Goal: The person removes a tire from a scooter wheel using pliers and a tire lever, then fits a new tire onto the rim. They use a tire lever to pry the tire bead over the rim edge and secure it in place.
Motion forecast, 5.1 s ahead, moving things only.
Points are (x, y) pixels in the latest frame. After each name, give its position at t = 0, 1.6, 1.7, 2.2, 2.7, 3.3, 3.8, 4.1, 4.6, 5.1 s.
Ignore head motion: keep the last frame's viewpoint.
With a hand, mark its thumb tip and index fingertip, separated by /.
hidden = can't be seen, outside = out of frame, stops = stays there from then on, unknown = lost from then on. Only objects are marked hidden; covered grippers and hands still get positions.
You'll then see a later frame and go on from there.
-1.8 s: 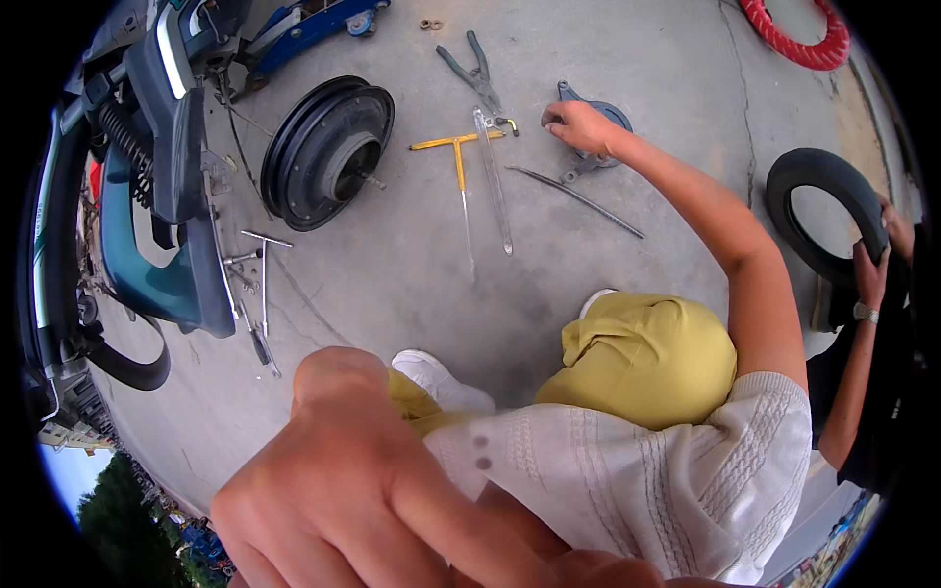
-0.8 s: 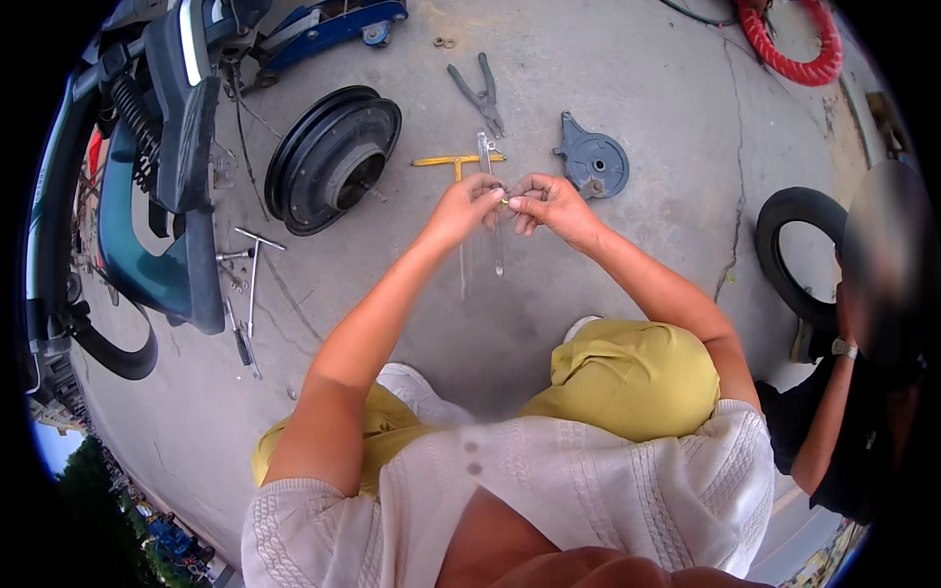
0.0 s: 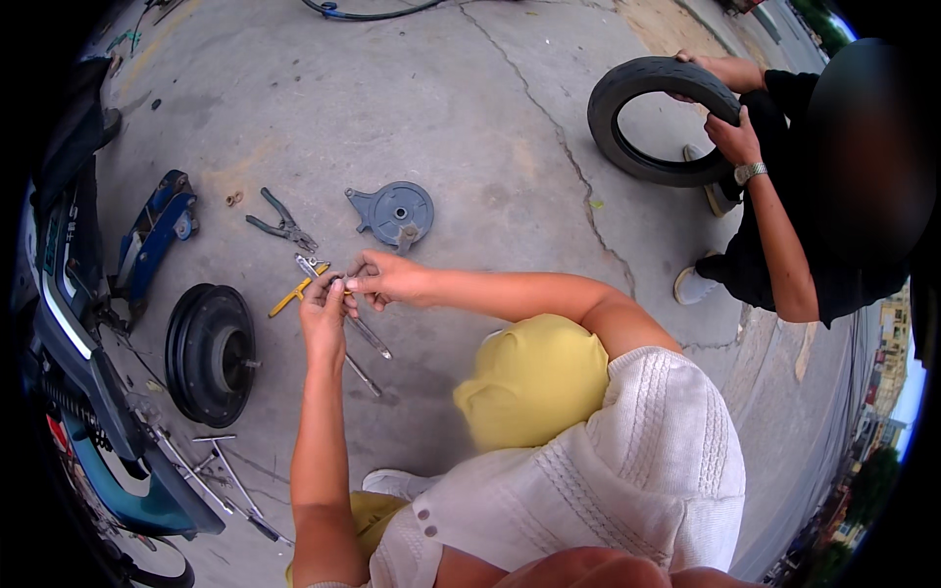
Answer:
small brass and black tire valve: (343, 282) (321, 188) (321, 175) (309, 185) stops
black scooter hub-motor wheel rim: (212, 354) (212, 354) (216, 332) (230, 320) (242, 259) (260, 230) (230, 277) (216, 296) (233, 330) (231, 378)
left hand: (339, 280)/(341, 275) (229, 340)/(217, 329) (196, 376)/(181, 368) (235, 380)/(195, 380) (267, 354)/(250, 346) (269, 344)/(246, 330) (219, 356)/(186, 352) (215, 350)/(165, 355) (217, 406)/(183, 414) (208, 422)/(196, 422)
right hand: (350, 266)/(353, 281) (324, 182)/(335, 176) (318, 172)/(328, 162) (205, 326)/(186, 324) (198, 221)/(187, 230) (237, 171)/(230, 175) (202, 228)/(199, 227) (195, 282)/(186, 276) (246, 320)/(212, 299) (262, 389)/(231, 364)

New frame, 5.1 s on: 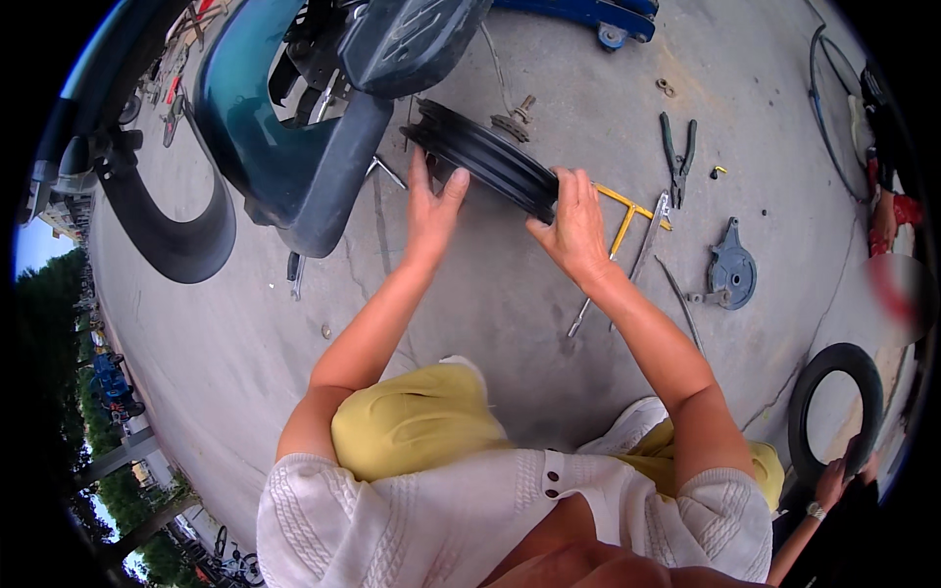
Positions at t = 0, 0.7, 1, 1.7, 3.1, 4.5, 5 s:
black scooter hub-motor wheel rim: (485, 159) (529, 159) (534, 154) (527, 157) (520, 153) (542, 158) (542, 158)
dark-handled pliers: (678, 165) (678, 165) (678, 165) (678, 165) (679, 156) (709, 222) (704, 240)
left hand: (463, 171)/(422, 144) (443, 179)/(466, 169) (449, 172)/(472, 159) (448, 174)/(466, 162) (443, 168)/(464, 161) (687, 240)/(687, 263) (654, 214)/(631, 209)
right hand: (534, 221)/(553, 174) (528, 233)/(521, 210) (565, 217)/(559, 198) (612, 156)/(613, 159) (675, 172)/(664, 146) (711, 241)/(697, 234) (688, 228)/(676, 241)

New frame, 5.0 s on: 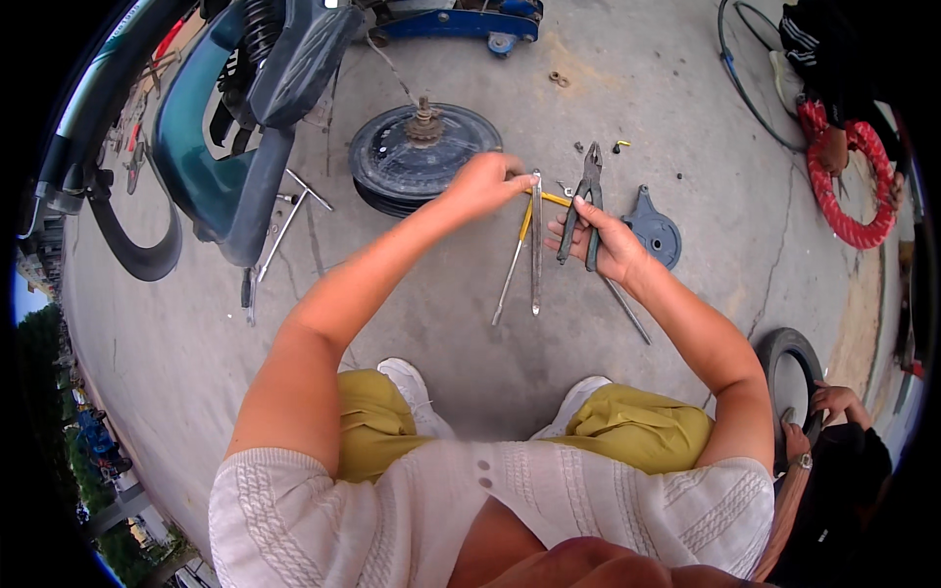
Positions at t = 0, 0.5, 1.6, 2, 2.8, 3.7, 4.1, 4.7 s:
dark-handled pliers: (587, 198) (544, 161) (525, 153) (532, 163) (526, 186) (535, 167) (536, 172) (535, 193)
left hand: (538, 188)/(520, 190) (496, 149)/(497, 143) (502, 141)/(503, 136) (481, 195)/(477, 153) (480, 199)/(474, 155) (489, 181)/(479, 151) (500, 144)/(494, 142) (531, 166)/(536, 179)
right hand: (577, 195)/(569, 210) (576, 179)/(577, 171) (561, 159)/(552, 143) (552, 179)/(554, 167) (525, 205)/(520, 201) (561, 192)/(554, 157) (562, 193)/(558, 161) (537, 224)/(551, 191)

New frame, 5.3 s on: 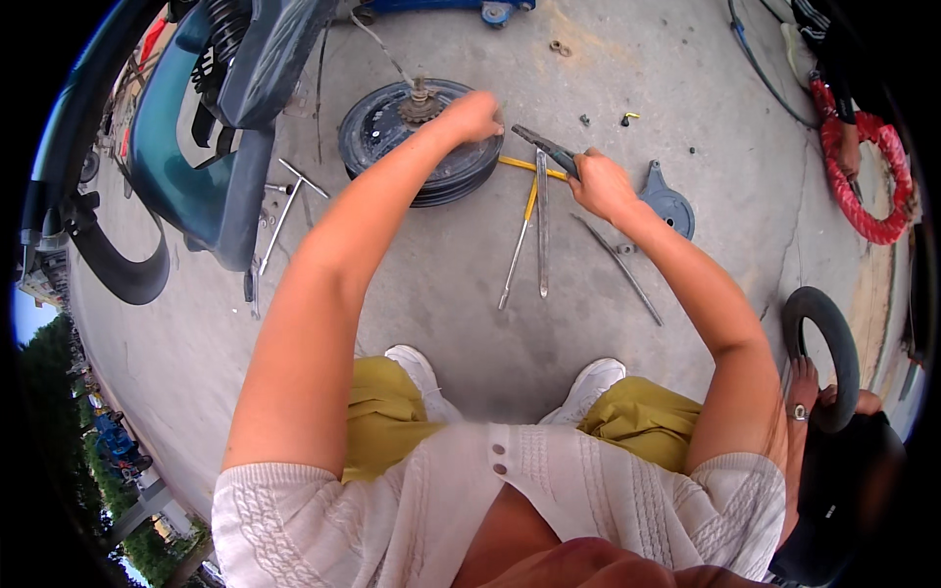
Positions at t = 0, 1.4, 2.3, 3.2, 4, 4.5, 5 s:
dark-handled pliers: (556, 151) (525, 142) (531, 172) (513, 167) (515, 171) (512, 182) (512, 165)
right hand: (577, 177)/(582, 173) (541, 173)/(539, 156) (488, 184)/(514, 151) (498, 176)/(506, 182) (504, 191)/(508, 188) (500, 199)/(498, 188) (516, 197)/(528, 171)

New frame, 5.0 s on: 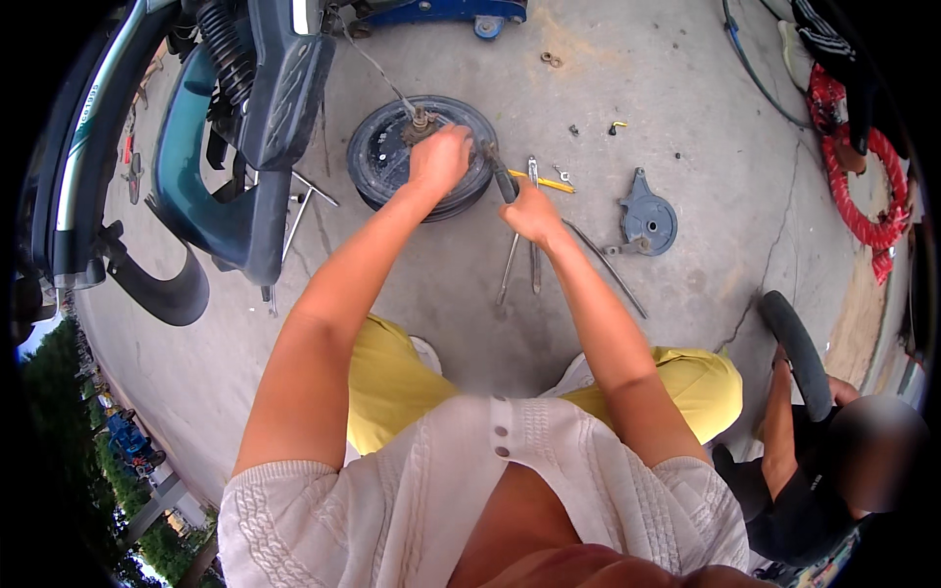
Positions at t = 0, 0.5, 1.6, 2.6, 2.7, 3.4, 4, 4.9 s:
dark-handled pliers: (503, 179) (491, 176) (522, 174) (489, 165) (490, 163) (496, 171) (512, 182) (513, 186)
left hand: (470, 148)/(466, 138) (472, 212)/(470, 201) (494, 157)/(488, 151) (499, 152)/(493, 144) (498, 153)/(490, 145) (487, 131)/(481, 131) (469, 202)/(465, 155) (470, 199)/(463, 154)
right hand: (507, 209)/(518, 183) (488, 202)/(502, 186) (542, 199)/(547, 162) (481, 200)/(508, 170) (479, 199)/(510, 170) (480, 201)/(497, 199) (502, 193)/(506, 188) (508, 204)/(505, 188)

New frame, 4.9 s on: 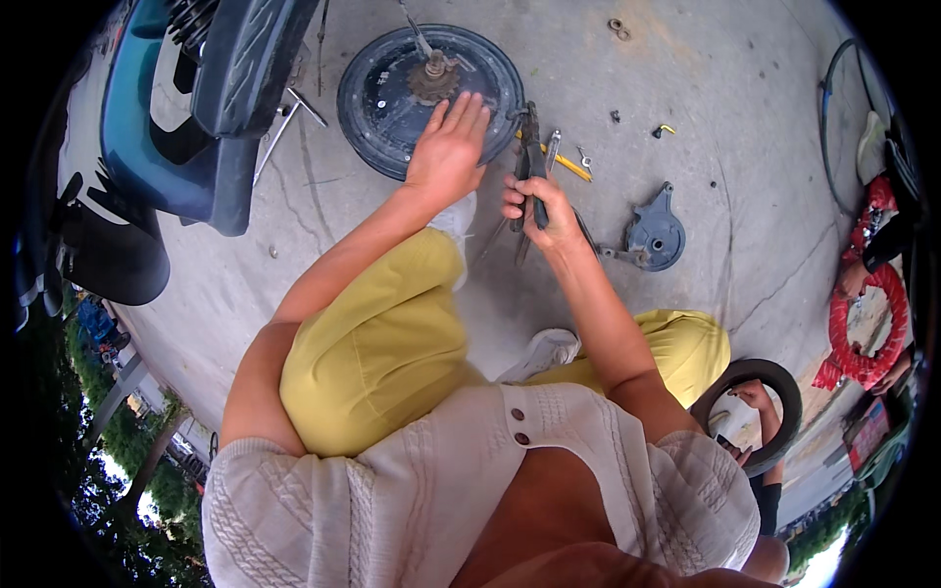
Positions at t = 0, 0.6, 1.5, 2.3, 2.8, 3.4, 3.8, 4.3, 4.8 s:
dark-handled pliers: (531, 165) (498, 133) (523, 153) (509, 125) (509, 160) (508, 160) (505, 162) (501, 152) (494, 150)
left hand: (477, 162)/(485, 111) (487, 138)/(479, 126) (513, 140)/(527, 171) (524, 129)/(543, 148) (511, 124)/(525, 153) (509, 133)/(516, 160) (509, 147)/(522, 162) (501, 145)/(516, 153) (497, 132)/(516, 149)
right hand: (520, 186)/(521, 161) (485, 171)/(522, 142) (505, 163)/(506, 163) (498, 169)/(527, 150) (520, 167)/(502, 178) (518, 167)/(515, 183) (503, 171)/(501, 180) (491, 164)/(493, 169) (494, 158)/(494, 164)

